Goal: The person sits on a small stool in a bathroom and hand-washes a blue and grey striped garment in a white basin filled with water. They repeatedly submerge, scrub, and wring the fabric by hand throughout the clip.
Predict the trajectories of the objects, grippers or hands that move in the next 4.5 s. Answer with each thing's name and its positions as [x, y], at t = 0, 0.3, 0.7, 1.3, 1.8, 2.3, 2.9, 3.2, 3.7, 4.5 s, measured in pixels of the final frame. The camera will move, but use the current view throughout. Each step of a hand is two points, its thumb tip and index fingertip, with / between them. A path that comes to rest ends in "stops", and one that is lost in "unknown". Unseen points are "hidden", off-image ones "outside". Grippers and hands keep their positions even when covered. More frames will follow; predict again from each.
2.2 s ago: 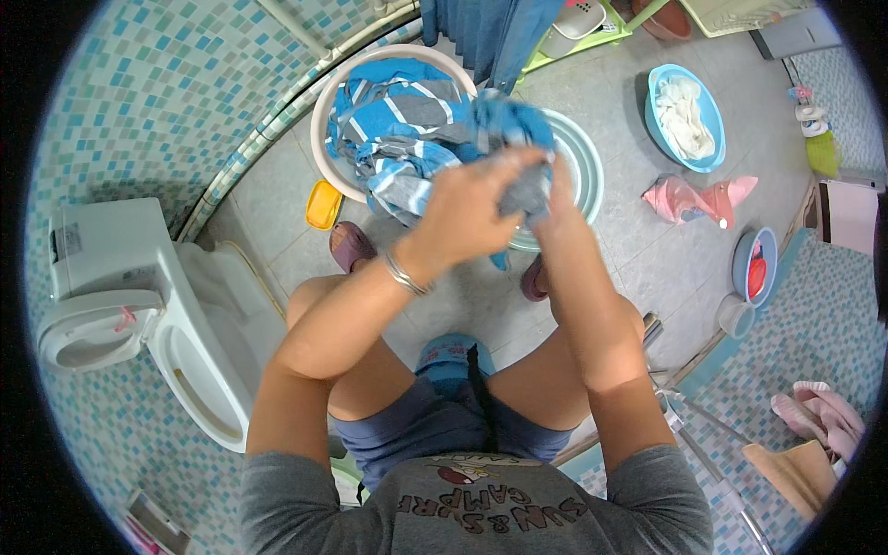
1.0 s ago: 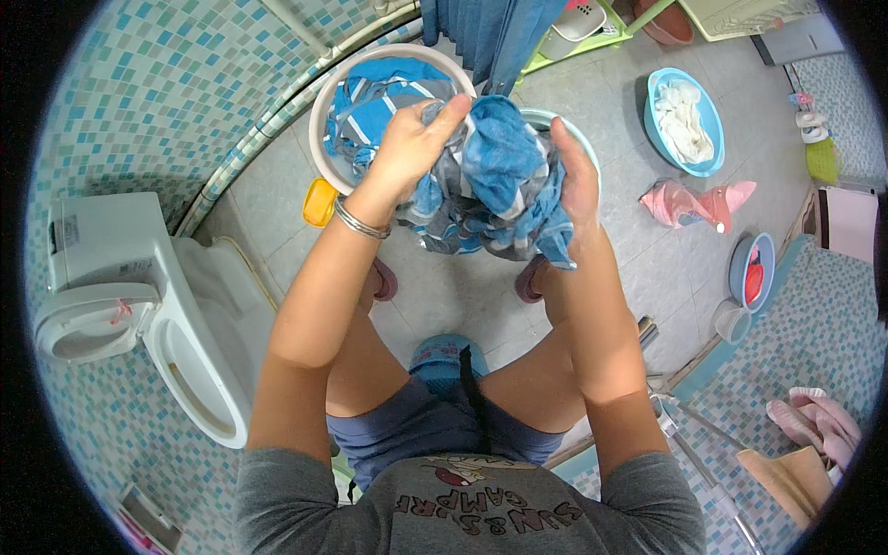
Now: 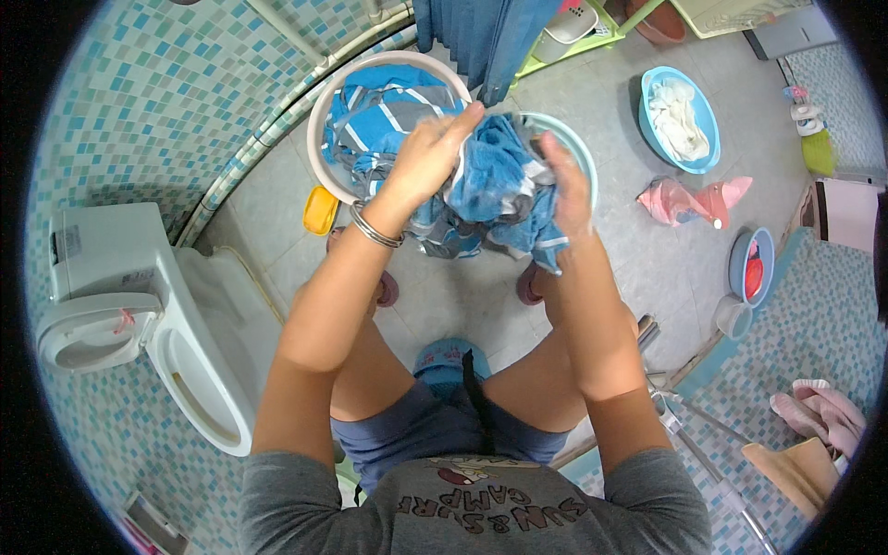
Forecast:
blue and grey striped garment: [465, 173] [490, 170] [401, 151] [429, 154] [403, 147] [465, 149] [462, 155] [410, 151] [466, 174] [482, 158]
left hand: [475, 114]/[470, 139] [496, 150]/[479, 138] [505, 133]/[486, 138] [544, 213]/[526, 211] [501, 146]/[490, 141] [481, 175]/[487, 128] [445, 129]/[461, 96] [493, 160]/[492, 128] [476, 114]/[461, 106] [457, 135]/[471, 108]
right hand: [541, 131]/[504, 134] [557, 120]/[515, 127] [512, 149]/[482, 158] [536, 133]/[508, 140] [508, 138]/[482, 157] [484, 155]/[499, 120] [580, 117]/[529, 113] [522, 137]/[500, 135] [510, 133]/[479, 135] [623, 119]/[579, 112]

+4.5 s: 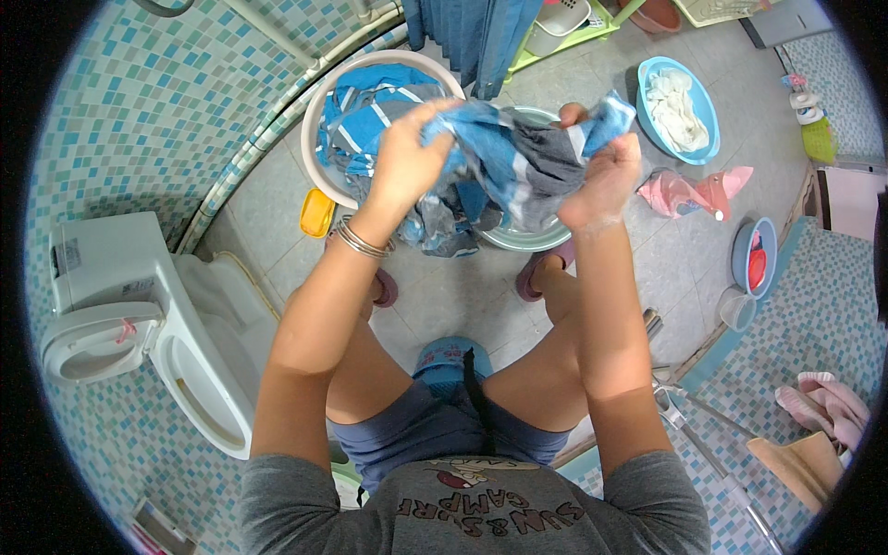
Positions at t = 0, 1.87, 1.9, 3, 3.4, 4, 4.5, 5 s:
blue and grey striped garment: [472, 155] [471, 157] [476, 157] [459, 149] [415, 146] [419, 146] [453, 151] [441, 154]
left hand: [447, 134]/[459, 106] [488, 218]/[464, 134] [486, 224]/[464, 142] [403, 105]/[404, 81] [506, 168]/[508, 126] [499, 166]/[489, 133] [404, 89]/[413, 78] [412, 100]/[425, 85]
right hand: [615, 110]/[569, 105] [558, 124]/[540, 123] [562, 121]/[542, 121] [556, 157]/[540, 149] [534, 124]/[496, 118] [532, 128]/[500, 121] [510, 134]/[561, 123] [509, 190]/[522, 160]

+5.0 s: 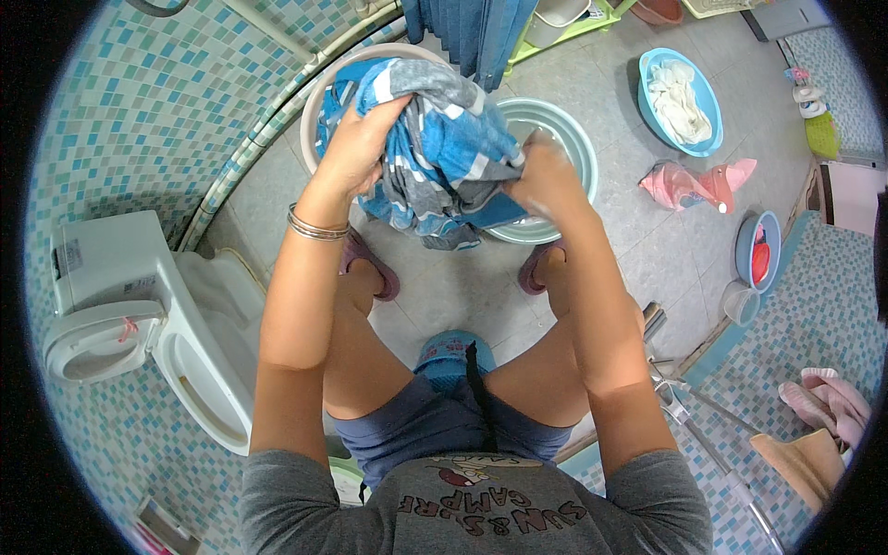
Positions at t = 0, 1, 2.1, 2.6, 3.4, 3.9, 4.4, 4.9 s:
blue and grey striped garment: [437, 146] [438, 143] [453, 147] [445, 138] [454, 131] [436, 140] [475, 140] [456, 143]
left hand: [405, 91]/[419, 76] [551, 211]/[558, 155] [463, 93]/[456, 80] [427, 83]/[432, 55] [424, 99]/[436, 97] [535, 193]/[511, 173] [458, 224]/[448, 193] [441, 118]/[416, 73]
right hand: [507, 181]/[521, 151] [562, 123]/[533, 123] [516, 106]/[477, 110] [510, 142]/[499, 123] [564, 107]/[545, 105] [501, 129]/[474, 119] [600, 98]/[585, 96] [547, 113]/[525, 109]

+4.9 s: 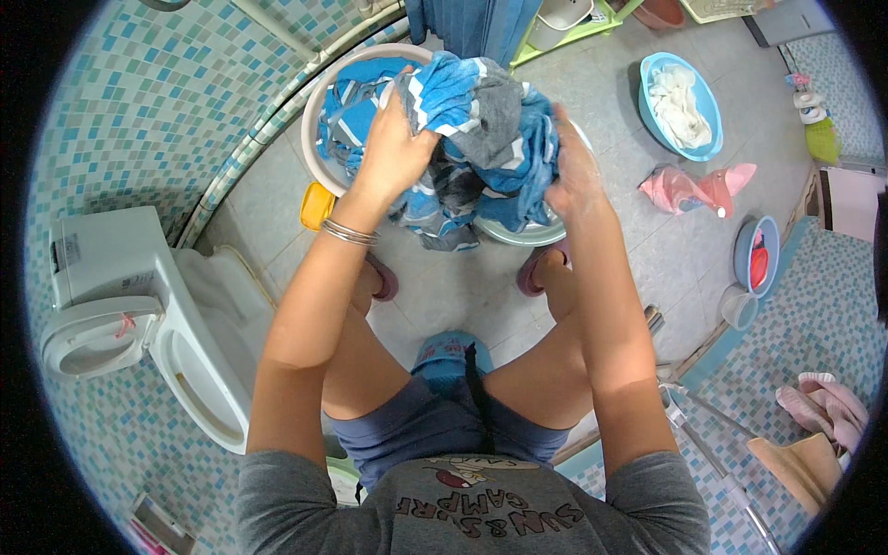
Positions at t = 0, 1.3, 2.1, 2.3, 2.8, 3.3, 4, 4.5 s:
blue and grey striped garment: [458, 143] [406, 144] [406, 140] [398, 141] [458, 146] [448, 149] [509, 149] [460, 145]
left hand: [444, 118]/[419, 72] [525, 152]/[497, 123] [526, 175]/[508, 164] [505, 136]/[488, 133] [419, 92]/[422, 107] [527, 274]/[498, 236] [522, 203]/[498, 137] [402, 85]/[419, 93]
right hand: [550, 114]/[527, 110] [523, 130]/[494, 124] [512, 112]/[475, 114] [502, 131]/[481, 130] [527, 135]/[542, 111] [534, 136]/[545, 123] [596, 132]/[591, 102] [549, 178]/[554, 120]

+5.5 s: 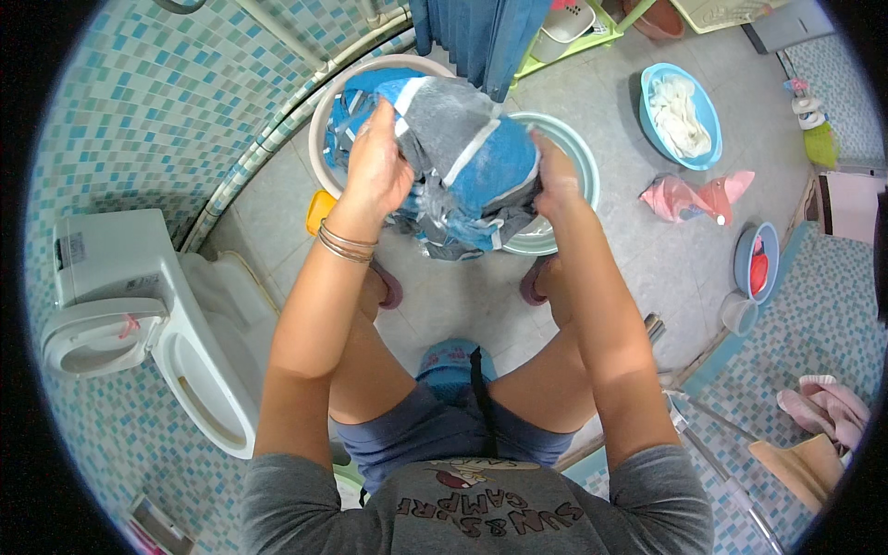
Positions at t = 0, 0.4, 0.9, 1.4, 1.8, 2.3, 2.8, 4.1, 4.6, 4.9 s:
blue and grey striped garment: [444, 155] [460, 154] [445, 154] [416, 155] [464, 179] [463, 169] [473, 163] [430, 152] [423, 162] [469, 161]
left hand: [387, 93]/[422, 88] [376, 90]/[402, 98] [559, 200]/[548, 186] [506, 140]/[496, 150] [490, 110]/[483, 126] [461, 97]/[467, 108] [476, 181]/[471, 136] [558, 186]/[544, 173] [488, 112]/[518, 101] [459, 201]/[430, 124]
right hand: [530, 127]/[511, 140] [605, 124]/[598, 148] [553, 142]/[520, 139] [505, 154]/[484, 161] [520, 133]/[490, 140] [555, 187]/[566, 169] [580, 186]/[556, 139] [529, 138]/[501, 136] [500, 135]/[510, 117] [582, 110]/[561, 101]

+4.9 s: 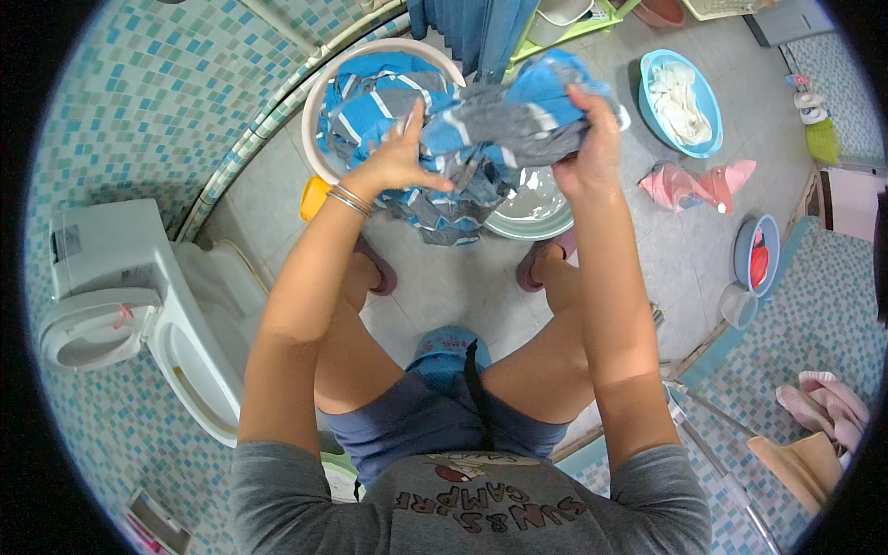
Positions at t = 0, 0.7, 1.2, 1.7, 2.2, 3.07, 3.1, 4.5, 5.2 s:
blue and grey striped garment: [458, 139] [416, 97] [456, 132] [465, 130] [444, 145] [442, 124] [411, 136] [394, 131] [394, 133]
left hand: [451, 183]/[422, 105] [245, 52]/[261, 33] [465, 229]/[455, 203] [484, 140]/[486, 152] [386, 77]/[405, 69] [489, 144]/[490, 113] [503, 151]/[504, 118] [495, 124]/[484, 143] [488, 114]/[478, 134]
right hand: [576, 86]/[555, 77] [661, 71]/[617, 24] [635, 102]/[612, 69] [629, 107]/[586, 116] [525, 192]/[548, 186] [495, 156]/[491, 145] [472, 174]/[480, 156] [499, 128]/[474, 136] [495, 126]/[472, 135]

